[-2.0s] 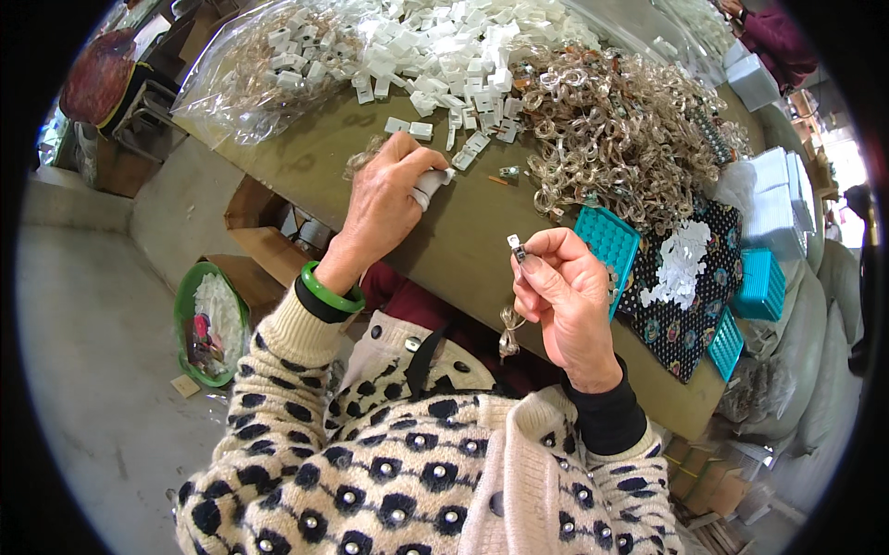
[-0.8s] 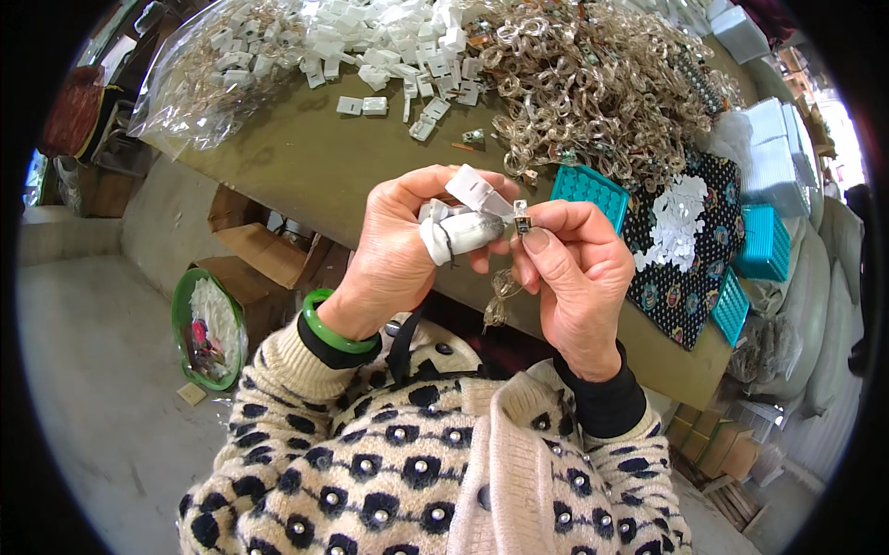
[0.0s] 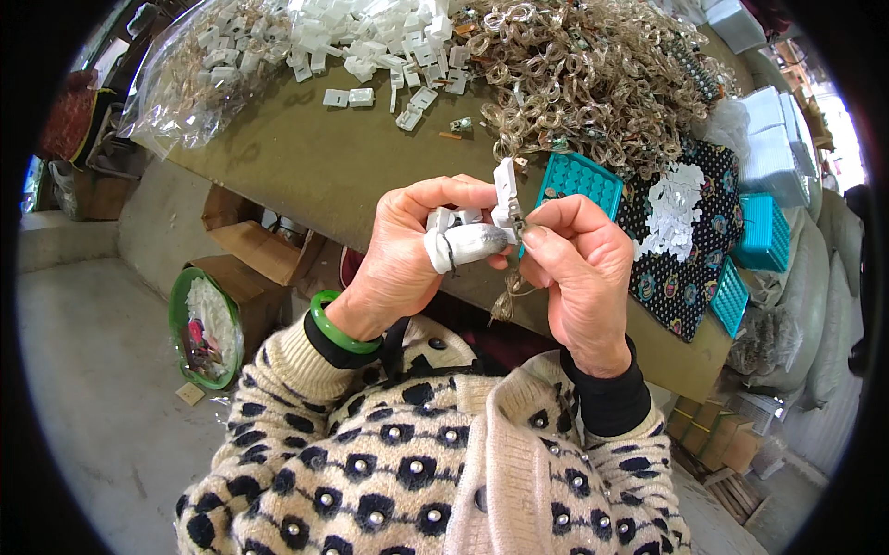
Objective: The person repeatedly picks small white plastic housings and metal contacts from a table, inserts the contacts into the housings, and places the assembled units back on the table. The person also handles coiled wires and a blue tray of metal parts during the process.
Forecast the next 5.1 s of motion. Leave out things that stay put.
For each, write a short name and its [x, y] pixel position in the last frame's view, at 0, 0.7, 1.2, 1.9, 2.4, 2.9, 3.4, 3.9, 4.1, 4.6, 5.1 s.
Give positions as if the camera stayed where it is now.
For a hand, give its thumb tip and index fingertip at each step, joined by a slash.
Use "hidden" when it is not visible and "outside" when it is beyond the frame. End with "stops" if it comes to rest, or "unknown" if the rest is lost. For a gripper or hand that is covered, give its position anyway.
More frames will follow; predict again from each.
white hinged plastic housing: [507, 196] [473, 184] [469, 184] [467, 179] [507, 213] [494, 251] [502, 253] [545, 226] [546, 227] [552, 231] [537, 237]
coiled LED wire with contact board: [508, 294] hidden hidden [496, 306] [493, 272] [440, 323] [486, 321] [497, 293] [497, 297] [486, 317] [481, 310]
handful of white plastic housings: [453, 218] [421, 212] hidden hidden [443, 237] [442, 257] [474, 245] [502, 235] [500, 237] [499, 245] [479, 247]
button cell battery: hidden hidden hidden hidden hidden hidden hidden hidden [596, 233] [553, 242] [550, 242]
left hand: [485, 227]/[493, 197] [470, 213]/[460, 189] [459, 201]/[468, 190] [460, 192]/[472, 171] [495, 240]/[501, 217] [469, 253]/[485, 238] [503, 262]/[500, 254] [530, 241]/[539, 216] [537, 247]/[543, 218] [547, 260]/[547, 232] [531, 255]/[529, 239]
right hand: [532, 233]/[535, 228] [504, 227]/[512, 224] [501, 222]/[511, 219] [495, 224]/[493, 223] [504, 232]/[503, 213] [607, 228]/[611, 218] [603, 218]/[608, 215] [600, 241]/[600, 230] [598, 238]/[601, 229] [566, 258]/[567, 236] [598, 246]/[598, 236]

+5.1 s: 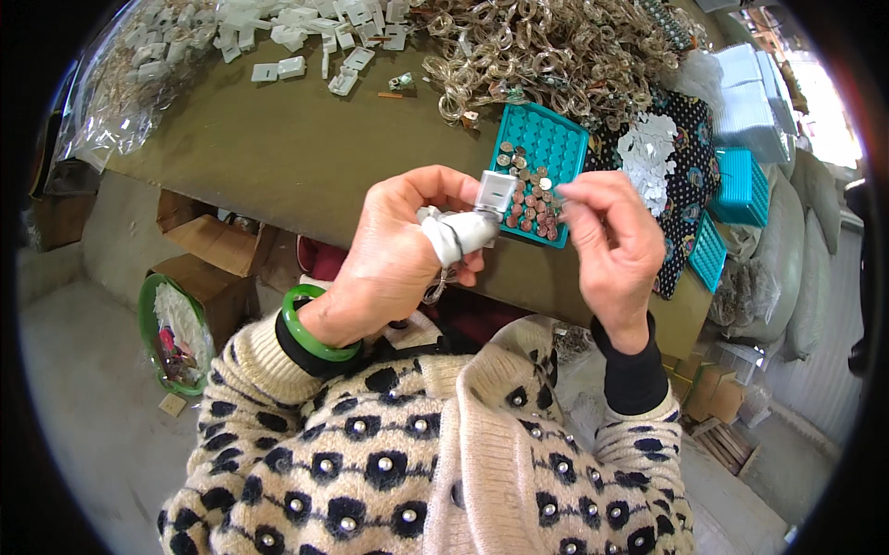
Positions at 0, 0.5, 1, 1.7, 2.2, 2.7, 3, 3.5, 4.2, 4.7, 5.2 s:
white hinged plastic housing: [495, 198] [505, 185] [515, 184] [515, 199] [492, 186] [485, 190] [484, 195] [480, 214] [467, 203] [477, 215] [474, 212]
coiled LED wire with contact board: [438, 286] [455, 280] [464, 281] [439, 286] [433, 291] [421, 295] [444, 297] [466, 284] [494, 267] [493, 279] [489, 278]
handful of white plastic housings: [429, 215] hidden hidden hidden hidden hidden hidden hidden [451, 233] stops
button cell battery: hidden [560, 214] [531, 197] [511, 219] hidden hidden hidden hidden hidden hidden hidden
left hand: [489, 219]/[486, 201] [471, 195]/[497, 174] [480, 198]/[500, 172] [484, 217]/[493, 200] [456, 202]/[466, 187] [448, 199]/[461, 184] [447, 186]/[456, 174] [461, 190]/[457, 202] [422, 197]/[447, 172] [443, 208]/[466, 186] [436, 200]/[461, 188]
right hand: [566, 203]/[565, 193] [572, 213]/[573, 204] [534, 199]/[547, 188] [516, 224]/[526, 200] [512, 178]/[509, 143] [501, 173]/[506, 156] [483, 202]/[485, 175] [462, 215]/[480, 178] [628, 215]/[628, 200] [617, 216]/[618, 212] [628, 230]/[632, 226]

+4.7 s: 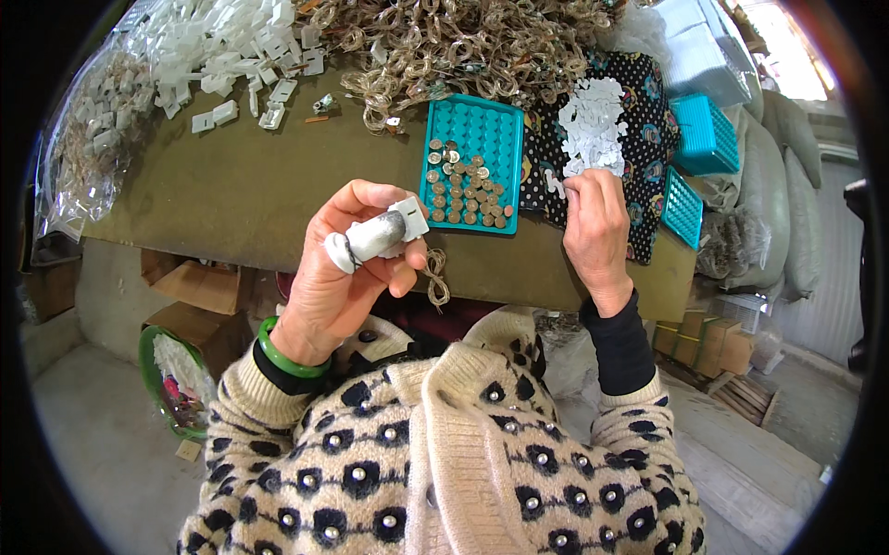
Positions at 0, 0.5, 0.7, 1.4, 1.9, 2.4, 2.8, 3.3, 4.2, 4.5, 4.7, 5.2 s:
coiled LED wire with contact board: [436, 279] [433, 278] [435, 278] [432, 283] [396, 294] [413, 273] [415, 268] [424, 281] hidden hidden hidden hidden
small white pull tab: hidden hidden hidden [575, 158] [437, 208] [423, 202] [418, 200] [420, 214] hidden hidden hidden hidden
clear plastic bag of assembled lights: [97, 139] [97, 139] [97, 139] [97, 139] [97, 139] [97, 139] [97, 139] [97, 139] [97, 139] [98, 133] [113, 124] [104, 129]
left hand: [370, 220]/[395, 192] [365, 213]/[392, 196] [366, 212]/[390, 194] [374, 214]/[408, 184] [360, 203]/[401, 181] [364, 196]/[395, 174] [362, 197]/[396, 176] [378, 208]/[406, 191] [86, 105]/[86, 88] [87, 184]/[87, 164] [86, 202]/[88, 175] [67, 206]/[64, 194]
right hand: [575, 190]/[573, 185] [589, 202]/[591, 197] [568, 181]/[569, 173] [586, 156]/[582, 156] [453, 208]/[458, 200] [435, 200]/[437, 195] [431, 202]/[432, 192] [436, 216]/[432, 210] [398, 203]/[399, 194] [207, 53]/[233, 60] [167, 40]/[195, 34] [142, 14]/[150, 21]

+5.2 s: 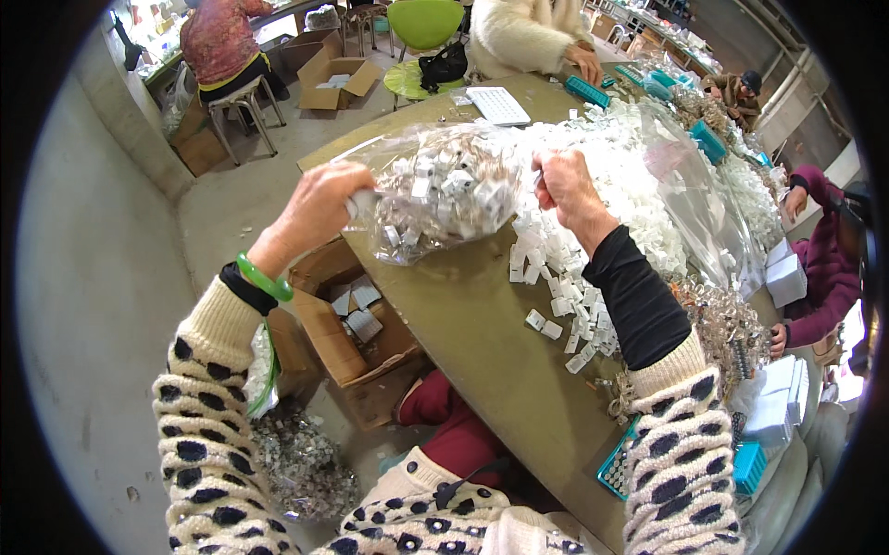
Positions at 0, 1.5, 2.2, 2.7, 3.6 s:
clear plastic bag of assembled lights: [438, 191] [439, 183] [444, 190] [428, 188] [677, 254]
left hand: [358, 196]/[367, 185] [346, 204]/[351, 193] [362, 188]/[369, 175] [336, 151]/[356, 135] [585, 405]/[599, 340]
right hand: [538, 150]/[539, 168] [525, 119]/[539, 135] [554, 170]/[546, 129] [526, 170]/[542, 176] [682, 412]/[702, 383]

